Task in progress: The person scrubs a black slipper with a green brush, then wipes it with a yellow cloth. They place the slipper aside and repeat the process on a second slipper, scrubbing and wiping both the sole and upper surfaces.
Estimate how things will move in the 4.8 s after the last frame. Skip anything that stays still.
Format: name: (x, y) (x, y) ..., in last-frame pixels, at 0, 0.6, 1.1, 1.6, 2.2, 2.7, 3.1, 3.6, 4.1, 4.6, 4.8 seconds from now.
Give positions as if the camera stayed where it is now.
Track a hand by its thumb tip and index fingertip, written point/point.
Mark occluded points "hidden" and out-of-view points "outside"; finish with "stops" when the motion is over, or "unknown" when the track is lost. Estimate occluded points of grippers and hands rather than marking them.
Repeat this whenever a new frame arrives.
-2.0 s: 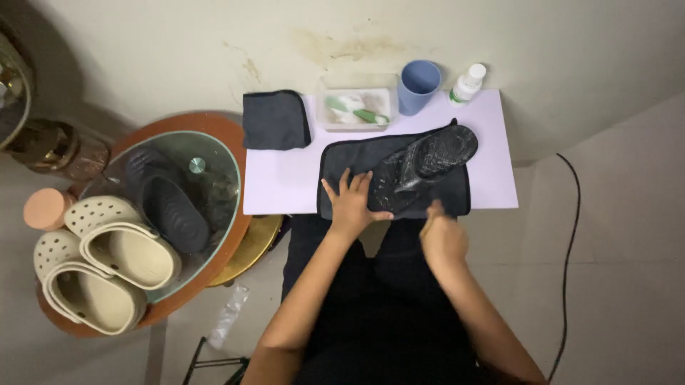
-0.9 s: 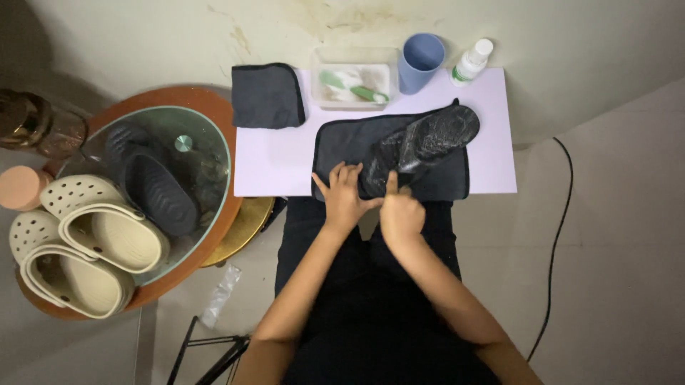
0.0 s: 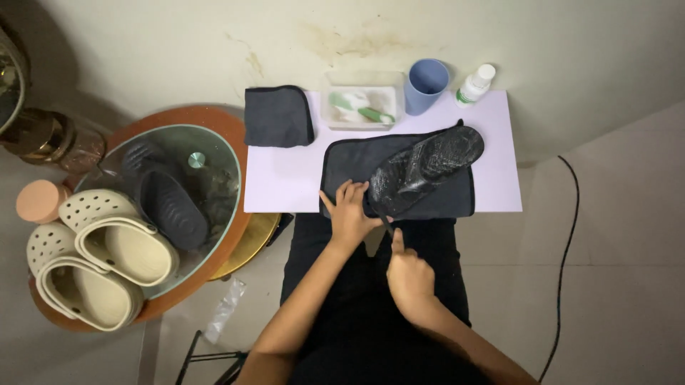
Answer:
black flip-flop slipper: (425, 170) (424, 164) (416, 172) (406, 171) (420, 169) (418, 170) (419, 169) (420, 170) (420, 170) (426, 169) (426, 167)
black toothbrush: (391, 232) (395, 173) (399, 119) (397, 118) (383, 179) (367, 213) (370, 216) (447, 90) hidden hidden hidden
dark grey and yellow cloth: (397, 176) (397, 176) (397, 176) (397, 176) (397, 176) (397, 176) (397, 176) (397, 176) (397, 176) (408, 188) (405, 185)
left hand: (381, 223)/(366, 186) (397, 230)/(391, 187) (394, 193)/(392, 190) (383, 193)/(378, 181) (371, 213)/(354, 176) (363, 214)/(352, 178) (366, 214)/(355, 177) (376, 209)/(360, 181) (329, 221)/(304, 211) (386, 205)/(379, 178) (370, 201)/(371, 185)
right hand: (400, 257)/(401, 232) (464, 235)/(464, 213) (408, 134)/(405, 123) (405, 137)/(408, 125) (373, 211)/(385, 182) (377, 252)/(370, 215) (383, 254)/(375, 220) (450, 100)/(454, 98) (468, 228)/(488, 229) (461, 194)/(457, 196) (453, 194)/(448, 197)

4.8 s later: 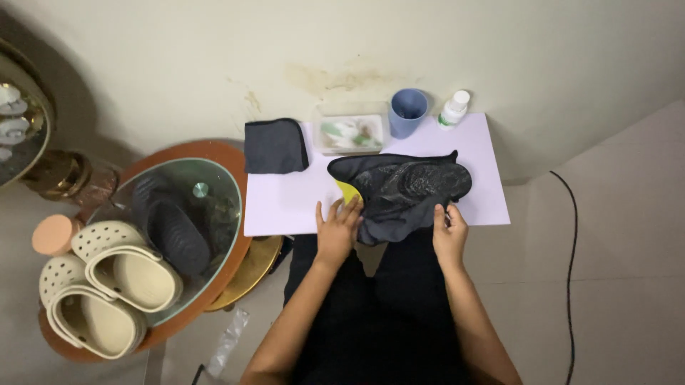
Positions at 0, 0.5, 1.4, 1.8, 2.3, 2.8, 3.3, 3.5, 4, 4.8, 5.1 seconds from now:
left hand: (361, 216)/(362, 202) (370, 221)/(367, 214) (343, 224)/(342, 224) (332, 212)/(319, 194) (388, 225)/(390, 202) (382, 233)/(393, 207) (383, 241)/(395, 229) (388, 230)/(391, 218) (377, 219)/(387, 209) (369, 242)/(384, 230) (371, 238)/(380, 231)
right hand: (440, 207)/(437, 210) (406, 206)/(418, 186) (405, 205)/(411, 201) (397, 196)/(409, 192) (409, 206)/(415, 199) stops

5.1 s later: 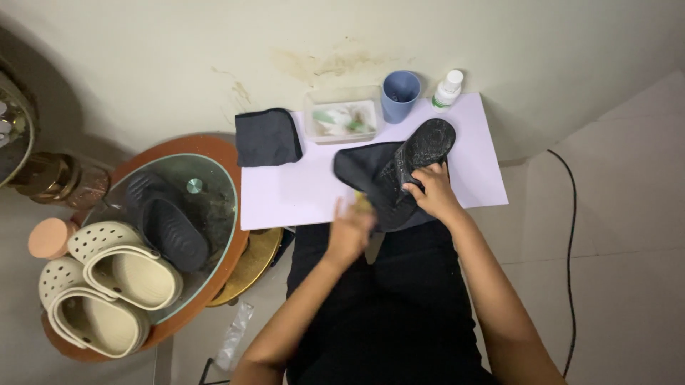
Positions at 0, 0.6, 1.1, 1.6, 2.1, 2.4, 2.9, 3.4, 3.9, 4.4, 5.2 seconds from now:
left hand: (367, 222)/(376, 215) (367, 222)/(377, 211) (328, 211)/(335, 204) (368, 233)/(376, 213) (379, 228)/(385, 204) (346, 195)/(356, 192) (349, 189)/(363, 183) (393, 203)/(394, 184) (388, 210)/(388, 201) (376, 199)/(377, 181) (390, 196)/(390, 173)
right hand: (406, 186)/(411, 181) (406, 186)/(412, 180) (413, 178)/(422, 160) (423, 219)/(431, 218) (393, 227)/(397, 204) (427, 212)/(414, 202) (430, 215)/(430, 205) (412, 213)/(401, 196) stops

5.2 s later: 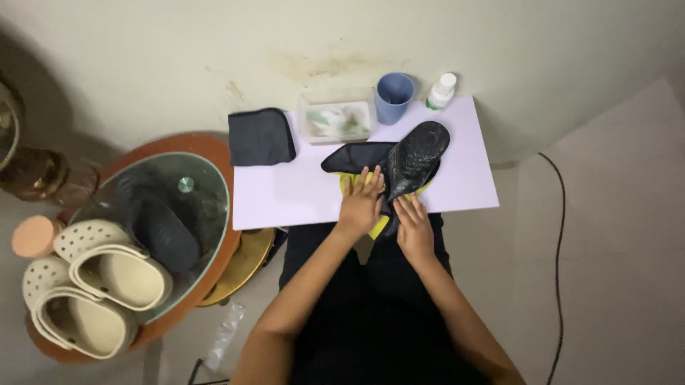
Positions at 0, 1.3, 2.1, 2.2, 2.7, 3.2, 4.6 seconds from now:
black flip-flop slipper: (410, 169) (407, 168) (393, 168) (385, 175) (383, 167) (386, 173) (386, 172)
dark grey and yellow cloth: (381, 182) (374, 188) (382, 197) (387, 199) (384, 182) (386, 196) (374, 191)
left hand: (383, 199)/(383, 176) (317, 216)/(337, 221) (373, 195)/(369, 191) (357, 198)/(354, 193) (359, 200)/(356, 196) stops
right hand: (403, 220)/(393, 201) (390, 216)/(401, 204) (439, 211)/(427, 216) (447, 210)/(435, 212) (370, 213)/(372, 189) (409, 207)/(417, 191) (373, 204)/(376, 184)

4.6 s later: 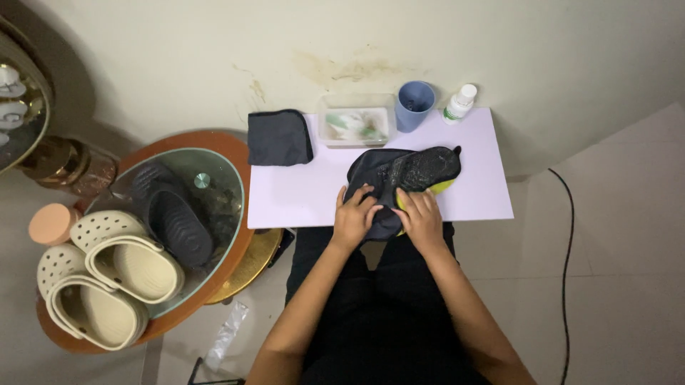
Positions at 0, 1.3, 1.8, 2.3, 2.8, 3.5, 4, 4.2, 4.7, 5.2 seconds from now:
black flip-flop slipper: (408, 178) (409, 176) (408, 175) (407, 180) (375, 188) (372, 202) (378, 205) stops
dark grey and yellow cloth: (395, 196) (399, 198) (401, 191) (407, 207) (440, 197) (482, 188) (414, 174) (409, 184) (406, 195) (418, 188)
left hand: (383, 206)/(376, 204) (382, 205)/(376, 202) (383, 201)/(375, 195) (377, 200)/(371, 195) (345, 203)/(341, 196) (337, 193)/(339, 189) (365, 197)/(355, 175) (358, 200)/(344, 178) (368, 196)/(354, 182) (366, 201)/(356, 181)
right hand: (393, 209)/(398, 189) (415, 205)/(415, 198) (414, 194)/(409, 180) (468, 199)/(464, 192) (494, 199)/(490, 191) (492, 156)/(502, 145) (378, 171)/(365, 164) (356, 189)/(357, 172) (386, 193)/(379, 175) (429, 169)/(432, 158)

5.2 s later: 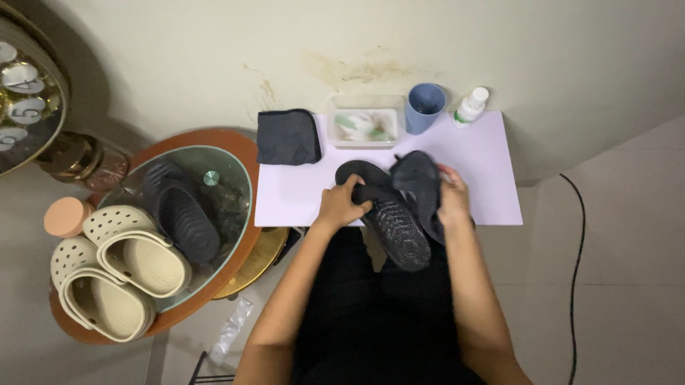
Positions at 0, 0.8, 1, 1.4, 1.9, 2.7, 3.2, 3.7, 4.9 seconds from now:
black flip-flop slipper: (385, 214) (387, 216) (387, 216) (386, 217) (390, 211) (393, 203) (387, 197) (394, 208) (392, 204)
dark grey and yellow cloth: (424, 194) (416, 199) (434, 203) (424, 188) (471, 208) (425, 247) (432, 228) (438, 260) (424, 234)
left hand: (371, 206)/(363, 186) (366, 208)/(337, 168) (367, 209)/(339, 168) (371, 206)/(339, 171) (377, 200)/(345, 173) (383, 185)/(346, 170) (384, 186)/(350, 173) (385, 185)/(354, 168) (382, 189)/(370, 163)
right hand: (436, 176)/(439, 164) (399, 168)/(393, 165) (431, 163)/(426, 146) (386, 187)/(380, 184) (477, 206)/(477, 197) (417, 242)/(408, 230) (394, 208)/(387, 198) (454, 256)/(447, 236) (407, 242)/(399, 224)

